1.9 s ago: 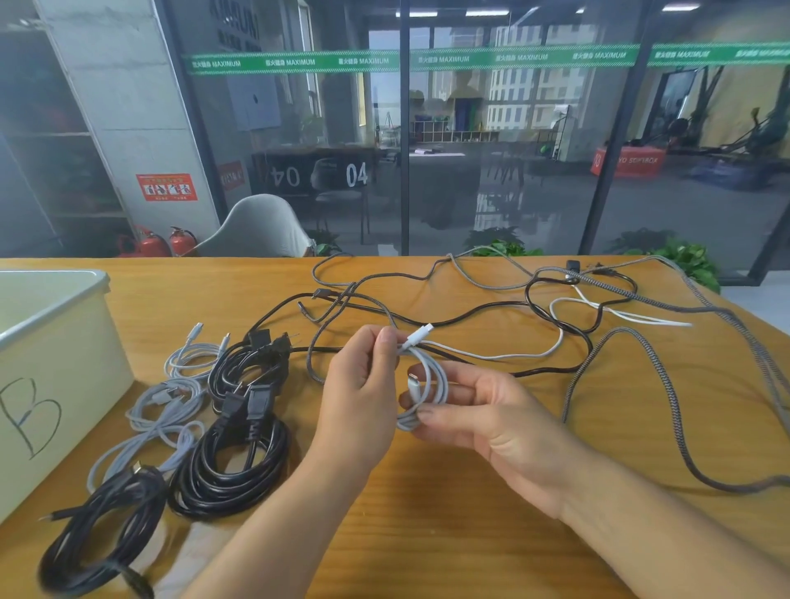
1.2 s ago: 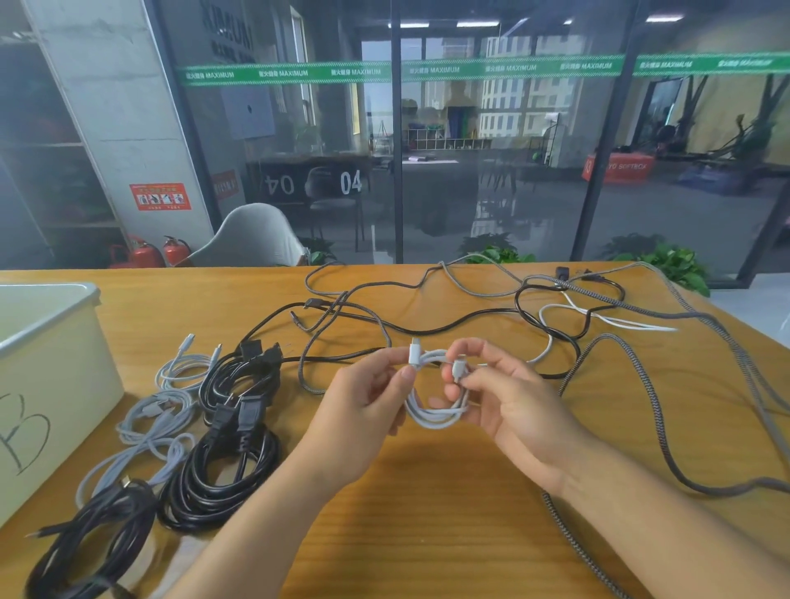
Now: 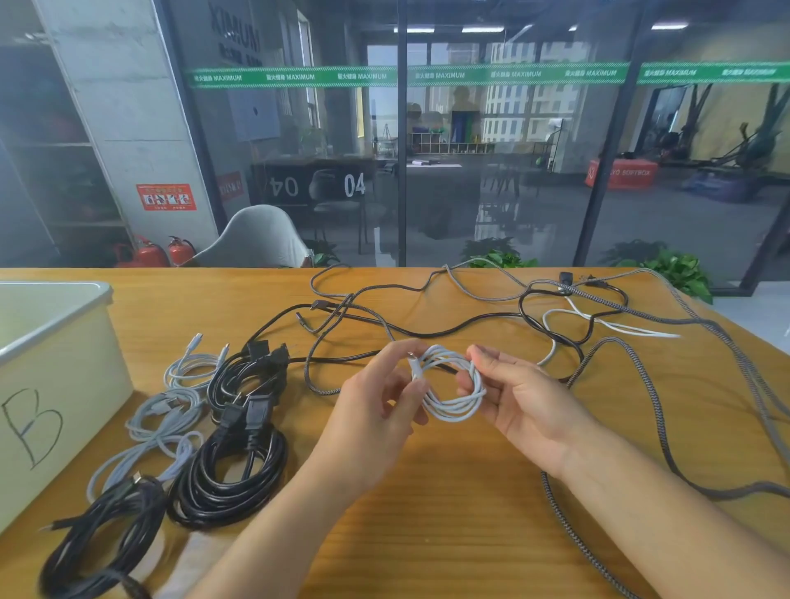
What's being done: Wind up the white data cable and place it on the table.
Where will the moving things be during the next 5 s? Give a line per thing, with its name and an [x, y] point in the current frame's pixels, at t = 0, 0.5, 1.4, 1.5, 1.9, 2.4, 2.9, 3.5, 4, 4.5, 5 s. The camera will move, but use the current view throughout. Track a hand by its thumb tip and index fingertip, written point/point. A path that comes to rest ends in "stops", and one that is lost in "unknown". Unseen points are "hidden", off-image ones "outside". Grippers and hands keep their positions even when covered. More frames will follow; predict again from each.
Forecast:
white data cable: [448, 384] [436, 391] [435, 410] [434, 410] [431, 416] [419, 420] [381, 434] [226, 402] [199, 418] [182, 422] [182, 422]
left hand: [422, 381]/[432, 355] [420, 371]/[433, 361] [422, 393]/[427, 380] [420, 396]/[421, 375] [420, 412]/[410, 368] [425, 442]/[405, 386] [378, 473]/[368, 419] [204, 439]/[172, 353] [181, 444]/[158, 374] [276, 403]/[245, 329] [434, 393]/[418, 343]
right hand: [467, 353]/[460, 352] [462, 362]/[455, 358] [454, 382]/[447, 375] [453, 383]/[446, 375] [452, 399]/[448, 376] [440, 445]/[431, 383] [402, 462]/[388, 404] [216, 433]/[235, 361] [191, 428]/[198, 384] [355, 382]/[350, 354] [470, 370]/[461, 362]

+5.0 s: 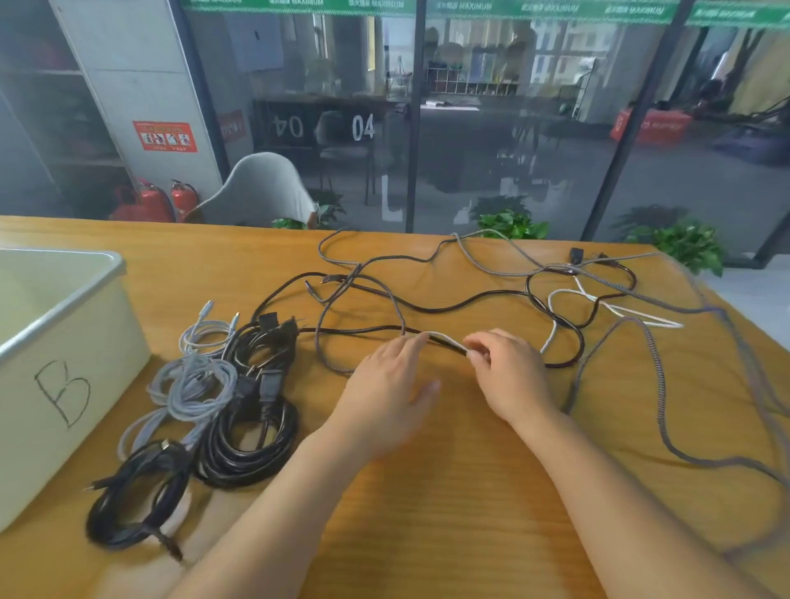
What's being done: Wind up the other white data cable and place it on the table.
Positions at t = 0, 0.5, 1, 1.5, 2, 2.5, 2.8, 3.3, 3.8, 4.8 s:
white data cable: [553, 329] [558, 333] [538, 333] [520, 360] [520, 355] [524, 351] [500, 356] [506, 373] [485, 380] [548, 409]
left hand: [437, 374]/[424, 324] [427, 377]/[422, 341] [411, 336]/[439, 343] [400, 339]/[436, 349] [411, 328]/[464, 358] [441, 350]/[491, 390] [437, 350]/[479, 372] [411, 333]/[461, 354] [402, 323]/[425, 371] [403, 329]/[417, 380]
right hand: [473, 350]/[464, 341] [492, 323]/[489, 331] [444, 364]/[448, 376] [417, 456]/[437, 472] [414, 445]/[421, 471] [488, 352]/[515, 367] [466, 338]/[485, 365] [422, 381]/[423, 412] [493, 368]/[505, 381] [416, 442]/[428, 469]

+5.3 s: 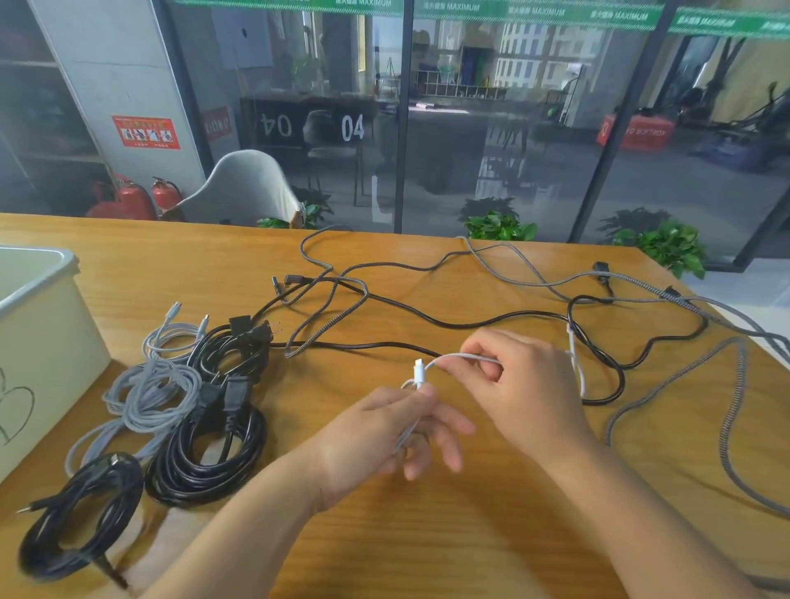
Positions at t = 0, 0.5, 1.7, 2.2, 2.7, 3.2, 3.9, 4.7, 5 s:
white data cable: [469, 357] [398, 387] [423, 381] [391, 381] [384, 390] [403, 393] [418, 423] [426, 430] [423, 432]
left hand: [438, 380]/[470, 432] [394, 347]/[444, 357] [423, 376]/[423, 439] [389, 346]/[438, 368] [379, 328]/[432, 326] [405, 355]/[446, 404] [437, 386]/[447, 456] [423, 354]/[429, 423] [429, 357]/[433, 399]
right hand: [441, 358]/[474, 374] [415, 381]/[412, 410] [436, 363]/[449, 410] [396, 407]/[390, 447] [377, 458]/[364, 502] [463, 375]/[469, 403] [452, 339]/[434, 368] [454, 342]/[430, 342] [441, 348]/[422, 380]

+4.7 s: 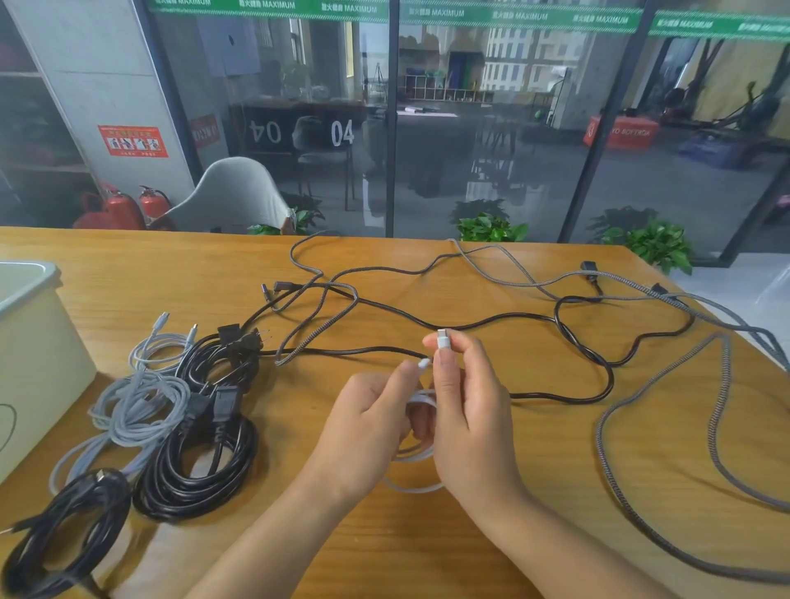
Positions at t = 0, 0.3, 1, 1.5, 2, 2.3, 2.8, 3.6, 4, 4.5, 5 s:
white data cable: [417, 435] [414, 437] [418, 414] [402, 410] [399, 410] [394, 400] [416, 396] [400, 400] [397, 400] [399, 393] [407, 397]
left hand: [413, 359]/[420, 427] [418, 361]/[424, 403] [396, 351]/[397, 381] [369, 342]/[380, 362] [373, 344]/[382, 368] [364, 342]/[374, 364] [388, 347]/[389, 372] [370, 346]/[383, 366] [370, 350]/[381, 374] [370, 346]/[378, 366] [382, 349]/[389, 366]
right hand: [443, 346]/[419, 346] [430, 352]/[412, 384] [442, 356]/[418, 337] [408, 398]/[394, 396] [397, 382]/[413, 334] [433, 353]/[433, 350] [546, 298]/[520, 306] [416, 386]/[395, 376] [396, 418]/[400, 383] [499, 319]/[488, 323] [475, 332]/[481, 340]

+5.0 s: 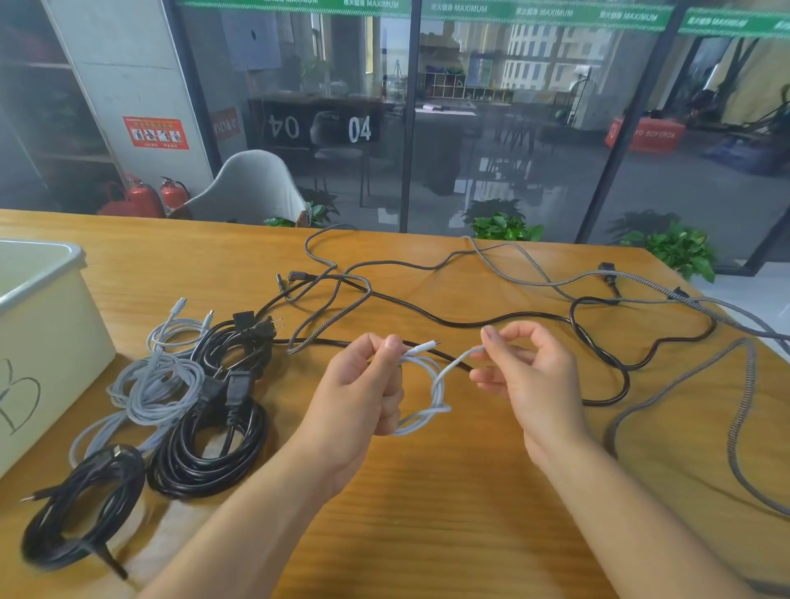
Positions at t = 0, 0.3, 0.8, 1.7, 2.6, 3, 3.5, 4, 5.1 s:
white data cable: [417, 389] [415, 391] [415, 392] [421, 396] [419, 392] [417, 399] [442, 378] [442, 387] [430, 375]
left hand: [394, 339]/[401, 358] [391, 337]/[398, 355] [394, 338]/[402, 361] [401, 341]/[404, 371] [402, 347]/[420, 359] [403, 353]/[422, 356] [408, 372]/[424, 362] [403, 349]/[431, 359] [410, 366]/[409, 339]
right hand: [488, 328]/[494, 336] [442, 366]/[432, 356] [446, 381]/[406, 386] [424, 363]/[435, 352] [450, 343]/[439, 356] [438, 363]/[431, 356] [462, 344]/[458, 335] [453, 356]/[447, 345] [445, 352]/[439, 336]

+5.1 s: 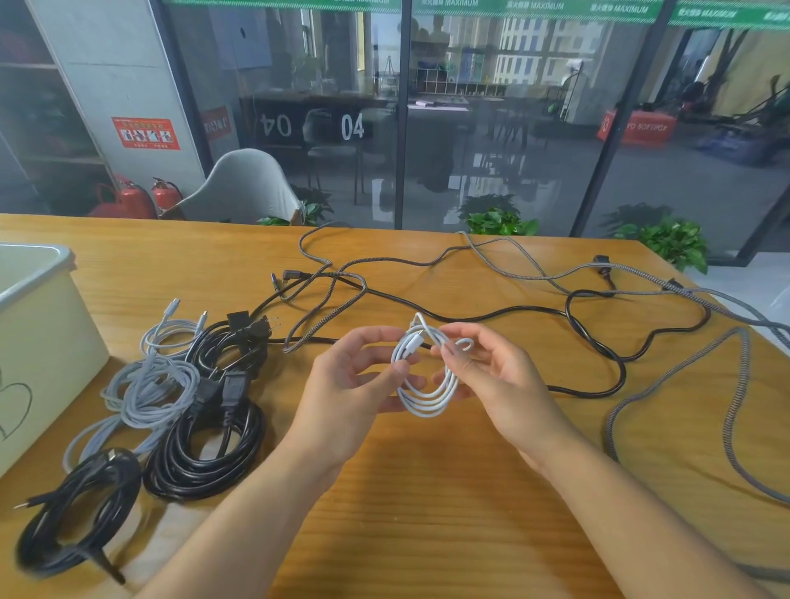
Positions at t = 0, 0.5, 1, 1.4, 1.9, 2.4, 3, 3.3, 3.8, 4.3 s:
white data cable: [427, 371] [426, 366] [409, 375] [410, 386] [411, 375] [412, 384] [413, 382] [411, 379] [411, 374] [407, 372]
left hand: [407, 362]/[406, 335] [417, 369]/[412, 349] [382, 340]/[419, 336] [384, 343]/[419, 346] [388, 341]/[419, 343] [395, 345]/[423, 347] [389, 341]/[419, 342] [388, 338]/[419, 339] [384, 332]/[414, 334] [381, 330]/[414, 331]
right hand: [442, 347]/[436, 331] [436, 363]/[441, 332] [427, 364]/[421, 337] [434, 367]/[443, 365] [441, 351]/[443, 354] [453, 346]/[458, 312] [456, 351]/[451, 348] [435, 365]/[427, 364] [451, 346]/[440, 341] [464, 344]/[456, 340]

